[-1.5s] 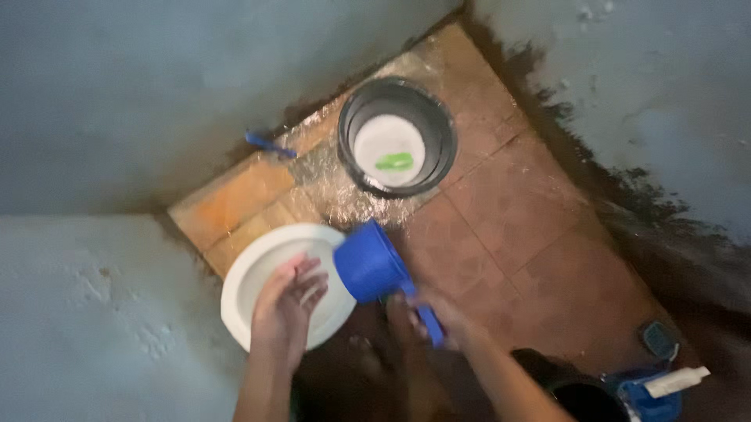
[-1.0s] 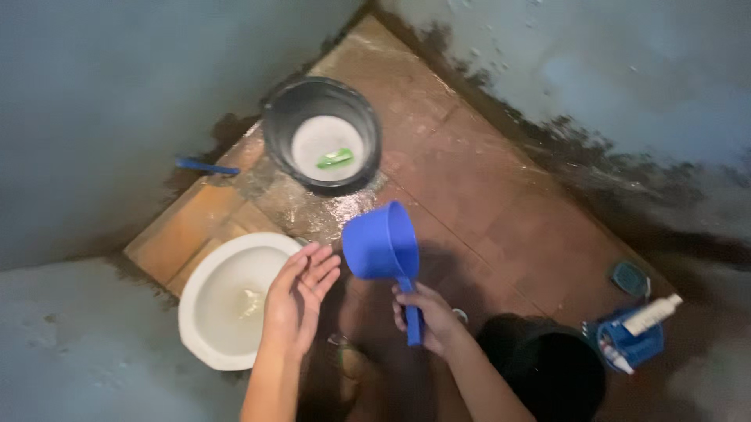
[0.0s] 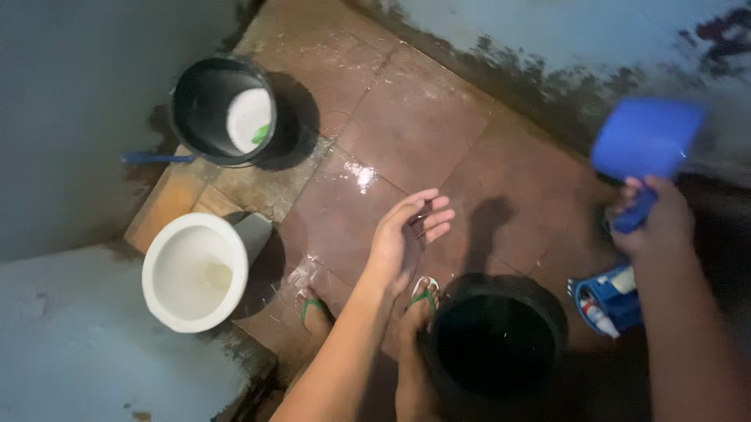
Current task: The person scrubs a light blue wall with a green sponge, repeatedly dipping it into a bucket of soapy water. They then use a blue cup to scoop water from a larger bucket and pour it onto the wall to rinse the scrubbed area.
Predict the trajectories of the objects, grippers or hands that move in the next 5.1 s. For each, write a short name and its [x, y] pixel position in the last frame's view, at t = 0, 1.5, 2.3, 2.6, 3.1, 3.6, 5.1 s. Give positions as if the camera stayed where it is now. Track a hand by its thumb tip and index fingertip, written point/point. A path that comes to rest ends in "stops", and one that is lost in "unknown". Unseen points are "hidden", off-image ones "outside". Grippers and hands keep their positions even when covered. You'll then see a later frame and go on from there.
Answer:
blue plastic dipper cup: [647, 141] outside [109, 164] [152, 141] [161, 99] [165, 96] [175, 184]
blue long-handled brush: [156, 158] [156, 158] [156, 158] [156, 158] [156, 158] [129, 112] [110, 219]
left hand: [417, 201]/[435, 192] outside [50, 214]/[65, 206] [122, 165]/[126, 162] [150, 132]/[156, 133] [157, 102]/[158, 110] [120, 222]/[124, 229]
right hand: [652, 178]/[645, 181] [57, 272]/[70, 285] [154, 178]/[154, 181] [183, 153]/[189, 156] [185, 126]/[190, 125] [194, 122]/[196, 121] [201, 200]/[203, 197]

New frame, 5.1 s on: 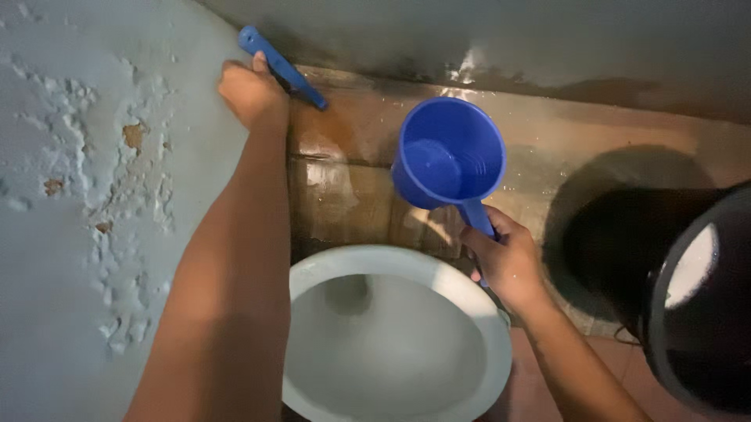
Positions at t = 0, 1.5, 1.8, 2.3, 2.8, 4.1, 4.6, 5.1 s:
blue plastic dipper cup: [449, 155] outside outside outside outside outside outside outside
blue long-handled brush: [282, 68] hidden hidden hidden hidden hidden [260, 90] [260, 90]
left hand: [261, 57]/[252, 72] outside outside outside outside outside outside [571, 297]/[559, 291]
right hand: [466, 233]/[462, 223] outside outside outside outside outside outside outside

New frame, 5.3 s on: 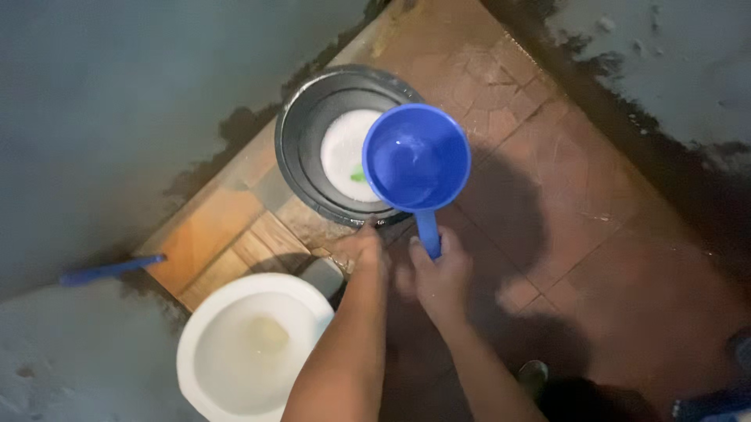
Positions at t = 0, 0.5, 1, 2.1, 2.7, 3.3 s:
blue plastic dipper cup: [417, 159] [428, 164] [419, 183] [176, 235] [453, 234] outside
black bucket of soapy water: [350, 145] [368, 197] [381, 234] [441, 326] stops
left hand: [374, 221]/[342, 229] [392, 258]/[381, 255] [390, 278]/[389, 280] [142, 255]/[153, 237] [419, 286]/[427, 267] outside
right hand: [419, 244]/[426, 240] [434, 241]/[442, 236] [445, 254]/[454, 245] [272, 248]/[264, 269] [497, 307]/[485, 291] outside

